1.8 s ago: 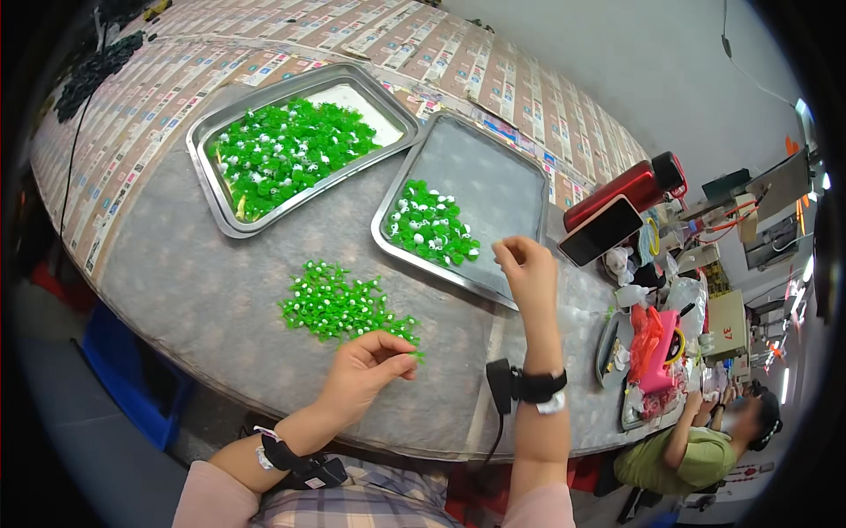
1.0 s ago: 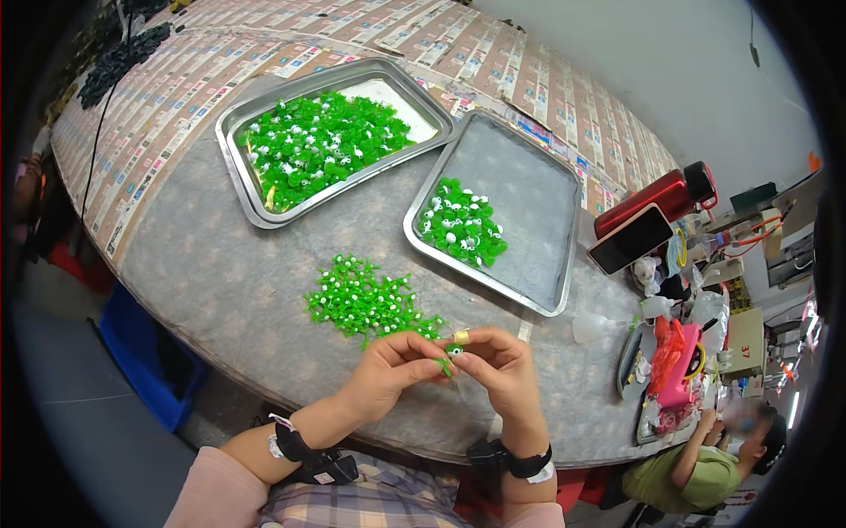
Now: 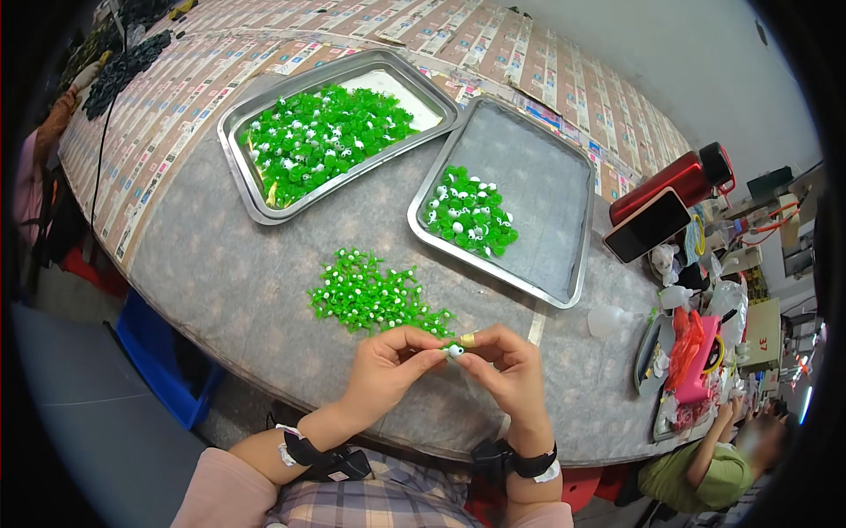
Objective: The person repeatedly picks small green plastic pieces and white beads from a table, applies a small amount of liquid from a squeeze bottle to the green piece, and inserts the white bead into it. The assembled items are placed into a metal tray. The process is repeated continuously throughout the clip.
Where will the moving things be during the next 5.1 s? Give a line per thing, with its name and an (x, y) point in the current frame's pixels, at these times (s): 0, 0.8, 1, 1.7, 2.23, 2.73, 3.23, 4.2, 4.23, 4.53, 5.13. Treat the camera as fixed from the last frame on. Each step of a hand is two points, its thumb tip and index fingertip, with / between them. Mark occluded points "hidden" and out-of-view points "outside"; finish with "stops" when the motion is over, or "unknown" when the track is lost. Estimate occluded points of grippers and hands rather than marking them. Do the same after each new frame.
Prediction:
translucent squeeze bottle: (604, 322) (604, 322) (604, 322) (604, 322) (604, 322) (642, 325) (560, 385) (537, 373) (536, 373) (549, 376) (558, 378)
small green plastic piece: (447, 350) (447, 343) (350, 171) hidden hidden hidden hidden hidden hidden hidden hidden
white and green bead: (456, 351) (454, 341) (350, 171) hidden hidden hidden hidden hidden hidden hidden hidden
small green plastic piece: hidden hidden hidden (453, 321) (451, 364) (443, 366) (443, 362) stops
left hand: (438, 355)/(439, 347) (431, 335)/(435, 331) (341, 201)/(359, 193) (432, 353)/(442, 340) (438, 366)/(445, 356) (435, 364)/(440, 358) (436, 360)/(440, 356) (434, 357)/(438, 360) (434, 357)/(437, 360) (435, 359)/(438, 353) (433, 361)/(435, 350)
right hand: (463, 361)/(466, 341) (474, 353)/(469, 330) (477, 343)/(475, 323) (463, 330)/(470, 323) (659, 333)/(672, 327) (639, 330)/(645, 309) (546, 417)/(589, 354) (513, 394)/(562, 341) (510, 394)/(560, 341) (533, 402)/(569, 350) (558, 394)/(586, 346)

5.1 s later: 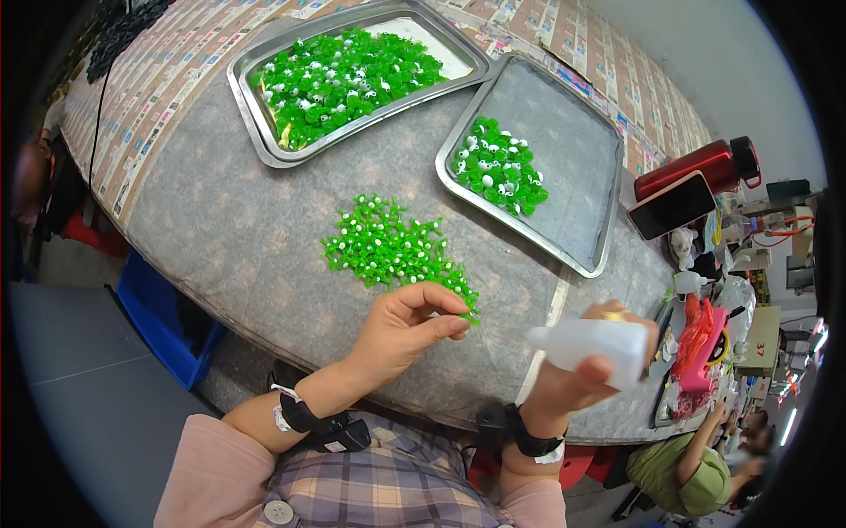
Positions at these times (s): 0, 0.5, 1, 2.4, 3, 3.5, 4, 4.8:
translucent squeeze bottle: (596, 348) (633, 299) (637, 302) (637, 302) (637, 302) (637, 302) (637, 302) (627, 300)
small green plastic piece: (472, 319) (465, 316) (467, 316) (471, 316) (472, 322) (422, 180) hidden hidden
white and green bead: hidden hidden hidden (488, 318) (481, 322) (422, 180) hidden hidden
small green plastic piece: hidden hidden hidden hidden hidden hidden (473, 307) (470, 334)
left hand: (458, 323)/(460, 311) (453, 317)/(452, 307) (455, 316)/(455, 309) (457, 315)/(462, 307) (467, 330)/(460, 323) (398, 189)/(403, 185) (445, 302)/(456, 276) (461, 329)/(470, 326)
right hand: (601, 366)/(621, 317) (633, 299)/(647, 287) (557, 203)/(564, 186) (493, 327)/(499, 302) (489, 325)/(482, 305) (511, 291)/(514, 282) (482, 314)/(493, 305) (619, 299)/(634, 292)

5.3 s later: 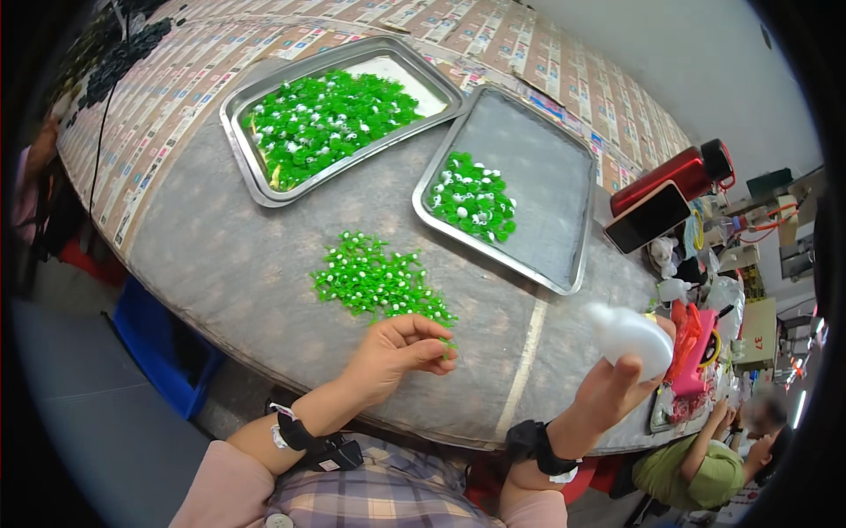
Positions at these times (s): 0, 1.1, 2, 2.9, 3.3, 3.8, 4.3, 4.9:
translucent squeeze bottle: (633, 341) (551, 363) (548, 364) (606, 313) stops
white and green bead: hidden hidden hidden hidden (508, 233) (489, 318) (464, 337) (457, 340)
right hand: (635, 366)/(653, 320) (526, 384)/(575, 336) (534, 387)/(563, 335) (614, 312)/(636, 298) (514, 240)/(521, 227) (495, 328)/(496, 305) (472, 345)/(474, 325) (466, 348)/(467, 328)

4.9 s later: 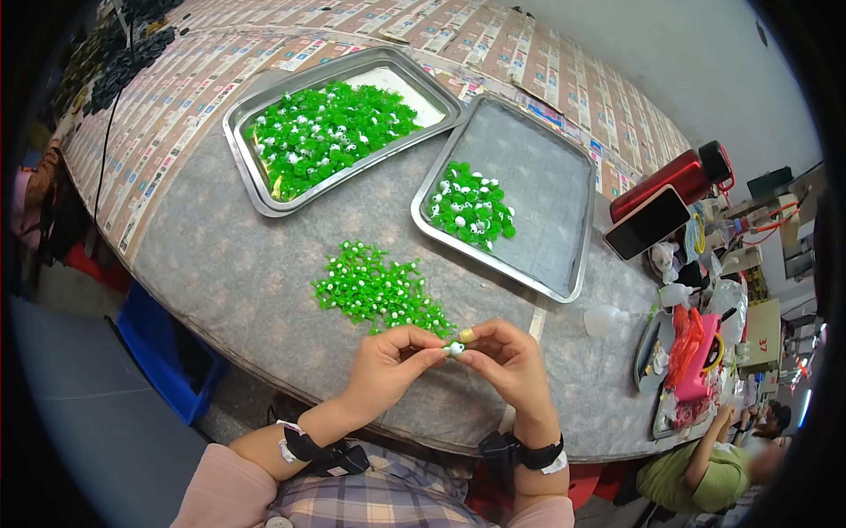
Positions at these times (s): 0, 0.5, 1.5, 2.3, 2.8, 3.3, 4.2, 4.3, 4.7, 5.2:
translucent squeeze bottle: (601, 319) (601, 319) (601, 319) hidden hidden hidden (636, 334) (633, 337) (559, 356) (522, 360)
left hand: (438, 353)/(440, 347) (442, 360)/(441, 354) (402, 302)/(409, 280) (460, 358)/(464, 346) (482, 386)/(493, 372) (465, 363)/(474, 353) (438, 356)/(441, 350) (439, 355)/(442, 348) (442, 350)/(446, 347) (443, 350)/(448, 349)
right hand: (464, 356)/(466, 337) (465, 353)/(457, 337) (481, 333)/(478, 324) (504, 333)/(512, 330) (503, 355)/(505, 351) (658, 338)/(660, 328) (637, 342)/(639, 313) (635, 350)/(639, 316) (560, 392)/(595, 333) (508, 393)/(560, 335)

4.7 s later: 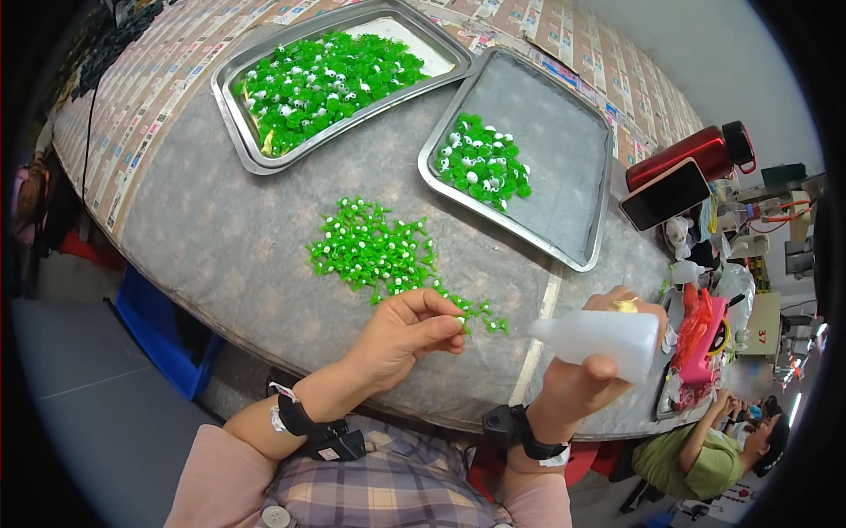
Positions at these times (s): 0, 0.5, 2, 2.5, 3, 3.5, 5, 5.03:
translucent squeeze bottle: (603, 342) (565, 344) (565, 338) (636, 273) (620, 284) stops
white and green bead: hidden hidden hidden hidden hidden (534, 252) (475, 324) (476, 325)
right hand: (591, 380)/(623, 309) (531, 377)/(585, 309) (551, 369)/(589, 302) (630, 277)/(643, 264) (580, 221)/(588, 207) (535, 265)/(538, 245) (483, 330)/(477, 307) (483, 330)/(476, 308)

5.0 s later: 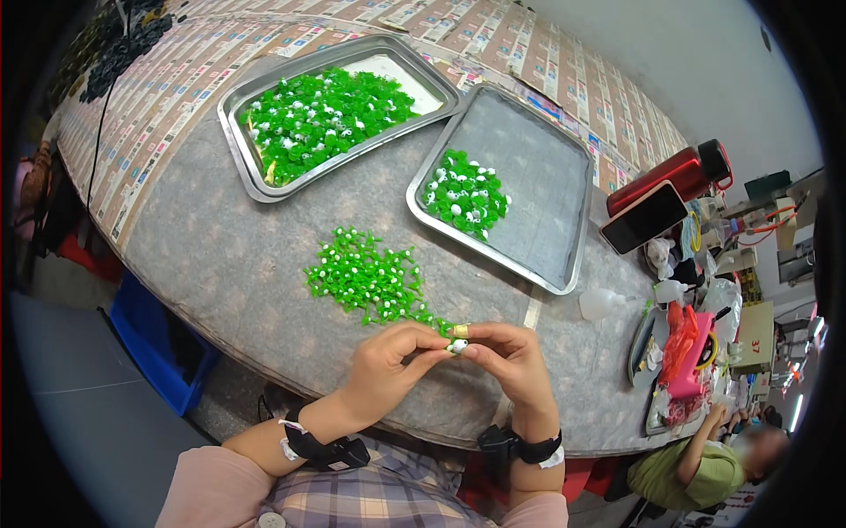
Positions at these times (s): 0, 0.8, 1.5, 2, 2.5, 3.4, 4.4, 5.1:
translucent squeeze bottle: (598, 305) (598, 305) (598, 305) (598, 305) (624, 301) (551, 355) (560, 361) (544, 353)
small green plastic piece: hidden (479, 345) (484, 374) (454, 357) (452, 351) stops
left hand: (443, 354)/(441, 345) (305, 154)/(312, 139) (472, 381)/(491, 366) (442, 354)/(449, 349) (442, 353)/(453, 343) (442, 348)/(443, 344) (440, 348)/(442, 345) (436, 352)/(437, 344)
right hand: (466, 349)/(460, 330) (492, 350)/(499, 335) (485, 375)/(487, 344) (644, 319)/(652, 313) (617, 299)/(620, 287) (535, 380)/(568, 323) (552, 383)/(580, 327) (531, 372)/(565, 320)

